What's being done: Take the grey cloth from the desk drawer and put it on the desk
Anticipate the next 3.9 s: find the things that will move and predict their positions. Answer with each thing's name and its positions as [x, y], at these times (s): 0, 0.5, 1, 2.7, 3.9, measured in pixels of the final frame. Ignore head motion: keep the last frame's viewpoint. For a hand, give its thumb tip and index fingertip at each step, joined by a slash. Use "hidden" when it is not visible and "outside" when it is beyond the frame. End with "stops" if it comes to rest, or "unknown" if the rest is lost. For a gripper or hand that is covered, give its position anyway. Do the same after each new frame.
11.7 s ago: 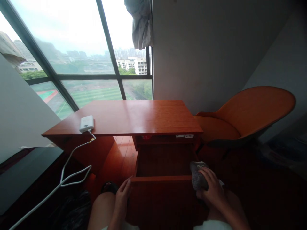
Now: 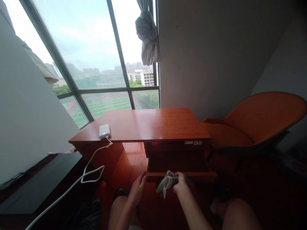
grey cloth: hidden [220, 176] [211, 192] [158, 145] [174, 128]
wooden desk drawer: [178, 166] [177, 164] [175, 157] [183, 146] [183, 146]
left hand: [145, 177]/[146, 172] [150, 177]/[145, 165] [152, 164]/[146, 157] [161, 144]/[157, 141] [177, 141]/[179, 130]

